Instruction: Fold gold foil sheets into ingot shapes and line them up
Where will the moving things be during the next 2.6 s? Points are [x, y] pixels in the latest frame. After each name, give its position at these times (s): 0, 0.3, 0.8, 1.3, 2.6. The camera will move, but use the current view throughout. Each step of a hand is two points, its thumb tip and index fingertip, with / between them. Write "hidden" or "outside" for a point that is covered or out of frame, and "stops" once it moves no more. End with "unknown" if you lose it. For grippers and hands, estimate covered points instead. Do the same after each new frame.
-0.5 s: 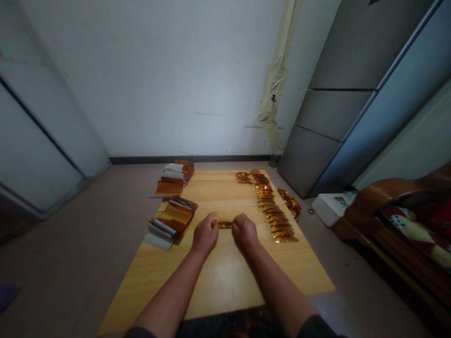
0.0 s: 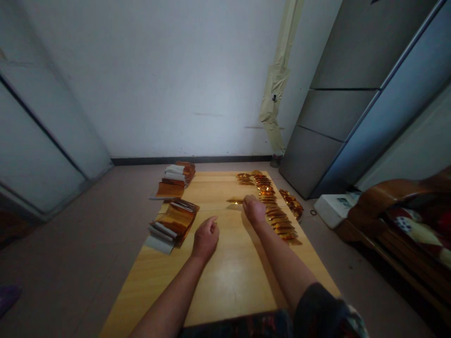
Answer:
folded gold foil ingot: [238, 201] [246, 190] [247, 185] stops
left hand: [215, 227]/[218, 218] [215, 226]/[219, 222] [216, 227]/[220, 224] [216, 228]/[219, 225] [190, 223]/[181, 226]
right hand: [246, 201]/[245, 203] [254, 189]/[253, 190] [253, 185]/[253, 185] [253, 183]/[252, 185] [233, 219]/[228, 220]

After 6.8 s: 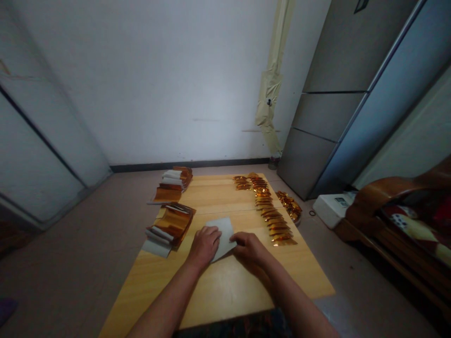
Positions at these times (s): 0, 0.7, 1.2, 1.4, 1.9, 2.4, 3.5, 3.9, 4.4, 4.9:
gold foil sheet with white back: [220, 238] [218, 232] [219, 231] stops
left hand: [218, 239]/[224, 235] [207, 226]/[211, 221] [210, 231]/[212, 219] [210, 231]/[212, 219] [212, 232]/[216, 229] [214, 233]/[217, 231] stops
right hand: [238, 251]/[228, 244] [227, 224]/[228, 226] [227, 220]/[228, 223] [227, 220]/[229, 222] [227, 221]/[229, 222] [227, 220]/[232, 220] [230, 225]/[231, 226] [228, 229]/[230, 228] [223, 236]/[227, 228] [236, 232]/[232, 223]

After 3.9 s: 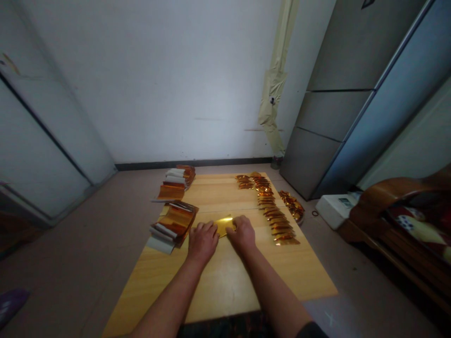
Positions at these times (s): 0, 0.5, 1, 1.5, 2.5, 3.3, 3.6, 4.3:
right hand: [230, 227]/[232, 226] [225, 234]/[229, 226] [238, 230]/[235, 222] [242, 231]/[235, 223] [235, 231]/[233, 224] [238, 235]/[230, 221] stops

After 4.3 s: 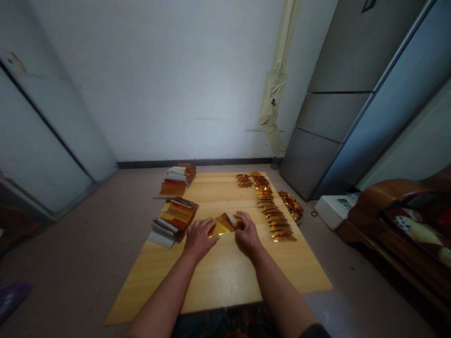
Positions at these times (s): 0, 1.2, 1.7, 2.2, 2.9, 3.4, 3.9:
left hand: [216, 235]/[216, 223] [216, 236]/[218, 219] [216, 233]/[220, 228] [216, 236]/[221, 233] [217, 239]/[222, 223] [216, 235]/[223, 223] [218, 236]/[223, 232]
right hand: [239, 231]/[232, 218] [233, 227]/[231, 230] [232, 229]/[230, 230] unknown

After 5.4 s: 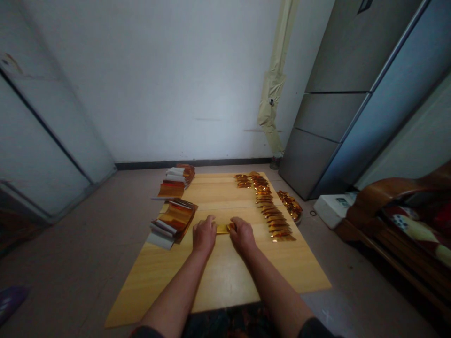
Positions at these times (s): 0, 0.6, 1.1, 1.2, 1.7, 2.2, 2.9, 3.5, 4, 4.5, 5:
left hand: [214, 224]/[214, 218] [214, 224]/[215, 223] [215, 225]/[215, 229] [214, 226]/[215, 230] [219, 229]/[216, 231] [220, 231]/[217, 229] [217, 231]/[216, 227] [214, 233]/[216, 226] [209, 234]/[216, 226] [214, 232]/[216, 227] [214, 233]/[215, 222]
right hand: [232, 227]/[229, 221] [233, 227]/[230, 228] [232, 229]/[231, 232] [231, 229]/[229, 232] [233, 228]/[230, 229] [227, 231]/[230, 228] [234, 232]/[230, 229] [239, 232]/[233, 229] [239, 232]/[234, 230] [235, 228]/[231, 220] [234, 230]/[229, 224]

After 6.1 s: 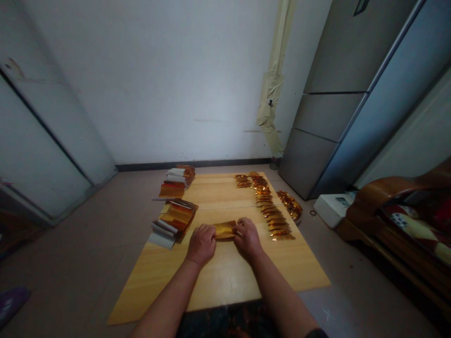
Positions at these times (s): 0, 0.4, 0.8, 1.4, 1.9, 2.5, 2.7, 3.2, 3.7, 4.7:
left hand: [211, 239]/[216, 238] [213, 239]/[217, 238] [220, 237]/[218, 235] [221, 237]/[221, 236] [221, 237]/[221, 235] [219, 238]/[221, 228] [220, 238]/[220, 233] [220, 239]/[220, 237] [217, 231]/[218, 233] [214, 229]/[213, 233]
right hand: [239, 236]/[233, 234] [235, 237]/[230, 239] [235, 237]/[232, 241] [234, 234]/[233, 236] [235, 235]/[232, 235] [238, 240]/[234, 225] [238, 244]/[233, 236] [235, 232]/[236, 239] [235, 227]/[236, 232] [236, 226]/[236, 226]

